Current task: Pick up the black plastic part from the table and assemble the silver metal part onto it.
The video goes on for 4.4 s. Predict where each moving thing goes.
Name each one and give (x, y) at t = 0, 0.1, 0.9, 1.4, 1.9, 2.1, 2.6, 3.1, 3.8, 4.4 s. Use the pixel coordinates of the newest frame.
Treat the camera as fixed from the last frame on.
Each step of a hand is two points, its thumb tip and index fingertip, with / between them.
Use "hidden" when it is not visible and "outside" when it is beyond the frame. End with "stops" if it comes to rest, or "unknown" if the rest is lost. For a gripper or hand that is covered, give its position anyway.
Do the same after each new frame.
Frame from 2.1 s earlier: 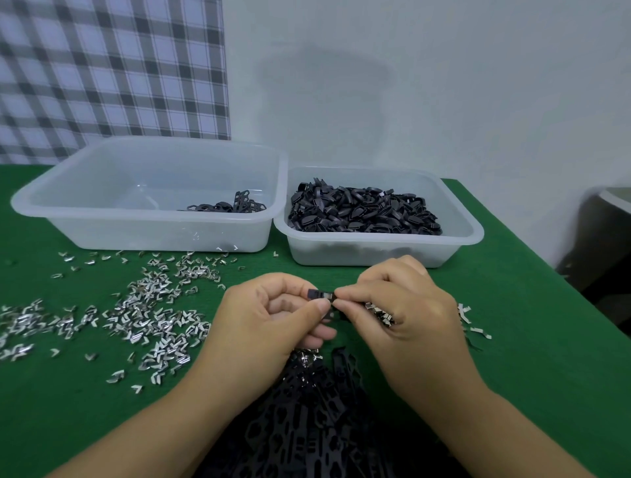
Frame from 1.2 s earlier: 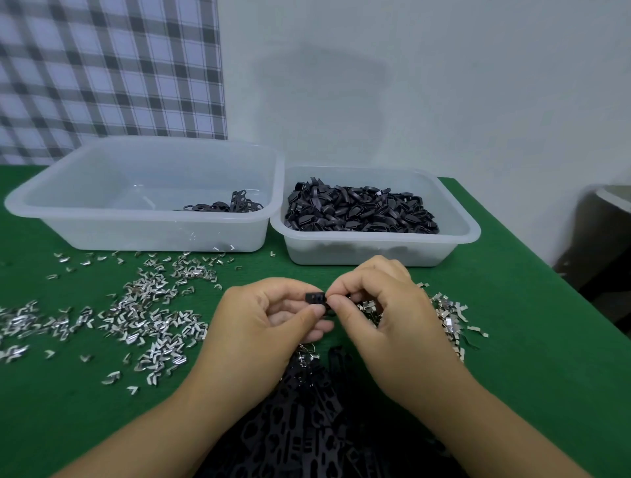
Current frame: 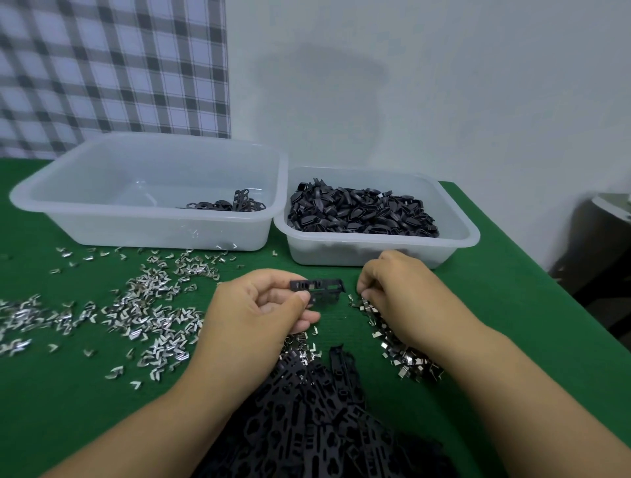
black perforated plastic clip base: (317, 290) (318, 289) (332, 309) (328, 311) (329, 315) (323, 320) (322, 322) (323, 296) stops
small silver metal plate: (315, 286) (316, 285) (328, 304) hidden hidden hidden hidden (319, 289) stops
small silver metal plate: hidden hidden (348, 290) (327, 294) (328, 295) (319, 297) (322, 297) (333, 290) stops
left hand: (308, 294)/(312, 285) (308, 295)/(311, 285) (321, 309)/(341, 294) (321, 312)/(339, 298) (325, 307)/(340, 302) (315, 300)/(330, 290) (307, 296)/(321, 301) (303, 290)/(316, 280) (305, 293)/(322, 286) (311, 303)/(326, 274)
right hand: (363, 283)/(356, 288) (366, 286)/(360, 293) (343, 293)/(348, 276) (333, 299)/(320, 288) (334, 299)/(323, 292) (327, 305)/(318, 296) (328, 301)/(326, 293) (347, 291)/(344, 291) (345, 295)/(342, 293) (337, 293)/(336, 296)

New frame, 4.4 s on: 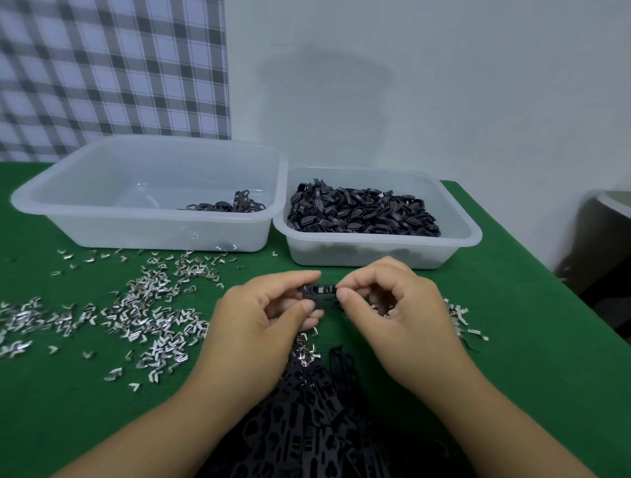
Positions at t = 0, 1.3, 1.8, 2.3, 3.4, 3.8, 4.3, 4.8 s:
black perforated plastic clip base: (321, 296) (309, 288) (320, 305) (325, 305) (319, 301) (319, 302) (317, 302) (287, 275)
small silver metal plate: (320, 290) (304, 283) hidden hidden hidden hidden hidden (282, 270)
small silver metal plate: (330, 290) (316, 282) (324, 296) hidden hidden hidden hidden (297, 268)
left hand: (310, 304)/(325, 275) (301, 291)/(299, 280) (310, 302)/(333, 282) (314, 303)/(335, 282) (316, 306)/(321, 297) (313, 304)/(315, 281) (311, 304)/(304, 292) (267, 277)/(269, 266)
right hand: (336, 294)/(334, 296) (333, 294)/(328, 285) (334, 292)/(324, 286) (334, 288)/(330, 283) (325, 294)/(326, 291) (319, 301)/(319, 291) (317, 302)/(306, 299) (294, 333)/(288, 328)

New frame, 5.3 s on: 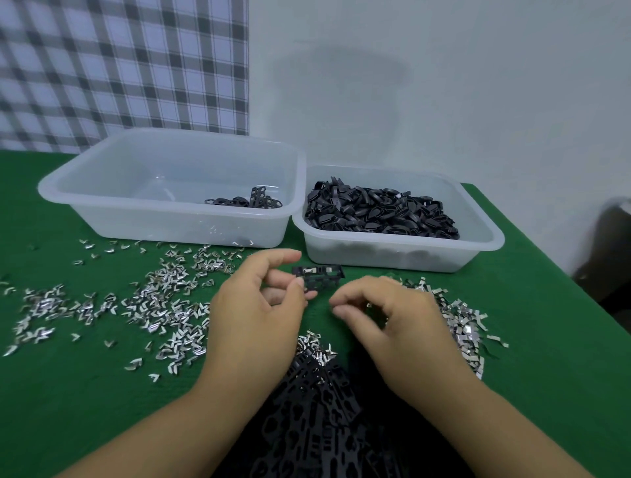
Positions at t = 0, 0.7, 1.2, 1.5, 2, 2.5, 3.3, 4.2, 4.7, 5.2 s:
black perforated plastic clip base: (318, 276) (337, 293) (337, 296) (337, 297) (340, 297) (341, 299) (341, 301) (334, 296) (333, 291) (340, 291)
small black plastic lever: hidden hidden hidden hidden hidden hidden hidden (382, 288) (376, 279) (368, 286)
small silver metal spring: (332, 306) (340, 286) (340, 289) (338, 292) (338, 296) (340, 297) (344, 297) (339, 290) (336, 284) (341, 285)
left hand: (299, 278)/(308, 256) (325, 296)/(340, 280) (330, 301)/(344, 286) (326, 300)/(346, 288) (323, 300)/(348, 288) (335, 301)/(343, 290) (328, 297)/(338, 286) (323, 287)/(328, 285) (319, 280)/(323, 278) (321, 282)/(330, 278)
right hand: (332, 309)/(327, 306) (353, 287)/(353, 284) (357, 289)/(356, 284) (346, 296)/(346, 291) (344, 302)/(338, 293) (338, 305)/(334, 299) (362, 214)/(353, 215) (381, 293)/(389, 296) (362, 292)/(364, 272) (364, 292)/(363, 286)

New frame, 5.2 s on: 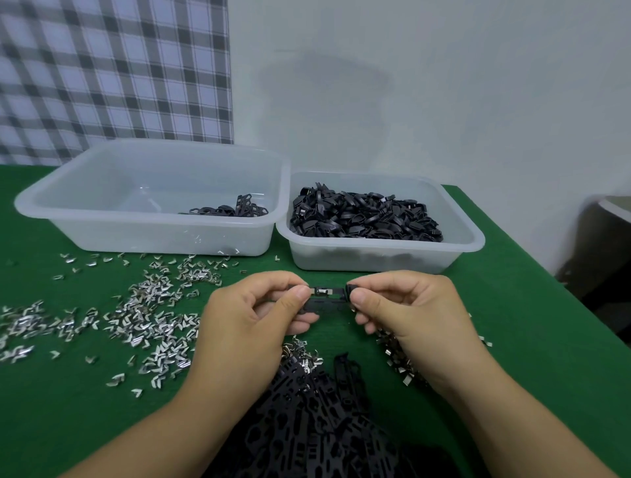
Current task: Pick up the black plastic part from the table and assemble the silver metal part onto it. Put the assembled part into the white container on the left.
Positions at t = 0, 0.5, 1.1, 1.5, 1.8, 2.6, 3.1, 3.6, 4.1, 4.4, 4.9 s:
black perforated plastic clip base: (324, 298) (324, 299) (325, 298) (269, 166) (208, 208) hidden hidden hidden hidden hidden hidden
black perforated plastic clip base: (348, 376) (348, 376) (348, 376) (348, 376) (348, 376) (344, 372) (332, 300) (312, 292) stops
small black plastic lever: (351, 292) (342, 296) (338, 295) (287, 153) hidden hidden hidden hidden hidden hidden hidden
left hand: (304, 289)/(313, 285) (307, 289)/(319, 285) (308, 294)/(319, 288) (289, 271)/(310, 275) (282, 276)/(309, 280) (309, 299)/(320, 302) (331, 315)/(342, 307) (296, 293)/(322, 281) (295, 290)/(319, 279) stops
right hand: (347, 298)/(347, 292) (346, 298)/(337, 293) (342, 296)/(332, 294) (284, 147)/(280, 141) (248, 186)/(249, 163) (336, 343)/(331, 351) (363, 285)/(363, 296) (361, 289)/(343, 283) (354, 290)/(349, 297) (357, 306)/(362, 311) (368, 299)/(367, 305)

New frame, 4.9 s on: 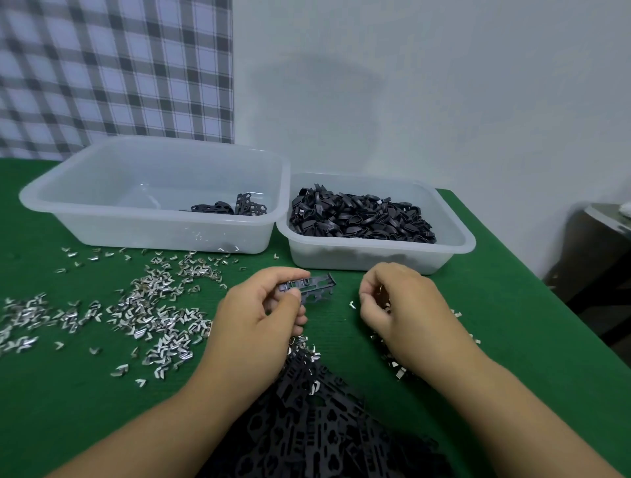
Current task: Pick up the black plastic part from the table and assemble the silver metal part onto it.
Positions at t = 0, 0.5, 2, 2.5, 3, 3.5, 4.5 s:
black perforated plastic clip base: (308, 289) (319, 312) (321, 317) (322, 297) stops
small silver metal plate: hidden (338, 302) (323, 298) stops
left hand: (294, 288)/(317, 275) (331, 308)/(333, 306) (316, 290)/(325, 305) (320, 306)/(322, 294) (323, 311)/(324, 301) (322, 310)/(325, 290) (321, 301)/(326, 314)
right hand: (364, 297)/(363, 303) (342, 306)/(336, 303) (326, 304)/(325, 299) (342, 294)/(340, 293) stops

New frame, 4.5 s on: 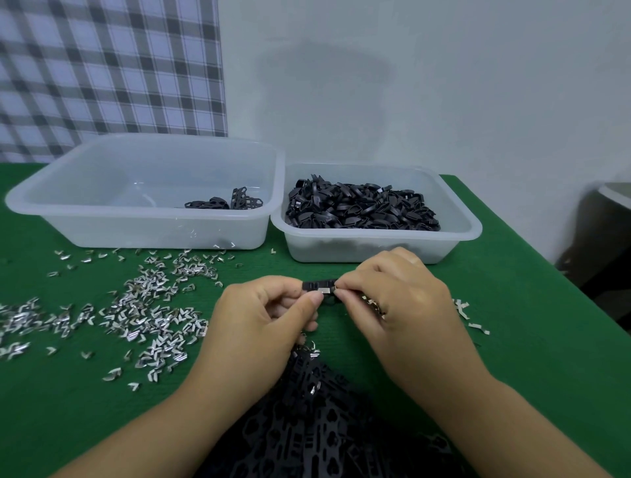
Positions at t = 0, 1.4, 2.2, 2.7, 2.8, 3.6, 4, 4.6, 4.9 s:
black perforated plastic clip base: (320, 291) (323, 297) (319, 296) (319, 298) (316, 295) (321, 287) (320, 288) (320, 300) (320, 316)
small silver metal plate: hidden hidden hidden hidden hidden hidden (371, 287) (354, 285) (333, 295)
left hand: (318, 296)/(323, 309) (323, 302)/(331, 298) (321, 304)/(326, 299) (321, 307)/(330, 298) (319, 305)/(328, 291) (309, 295)/(315, 287) (308, 294)/(313, 288) (311, 300)/(329, 290) (336, 306)/(334, 299)
right hand: (343, 287)/(341, 287) (341, 293)/(342, 291) (327, 299)/(327, 300) (327, 292)/(324, 298) (325, 291)/(320, 296) (371, 291)/(368, 297) (374, 279)/(372, 289) (355, 281)/(352, 274) (332, 294)/(328, 291)

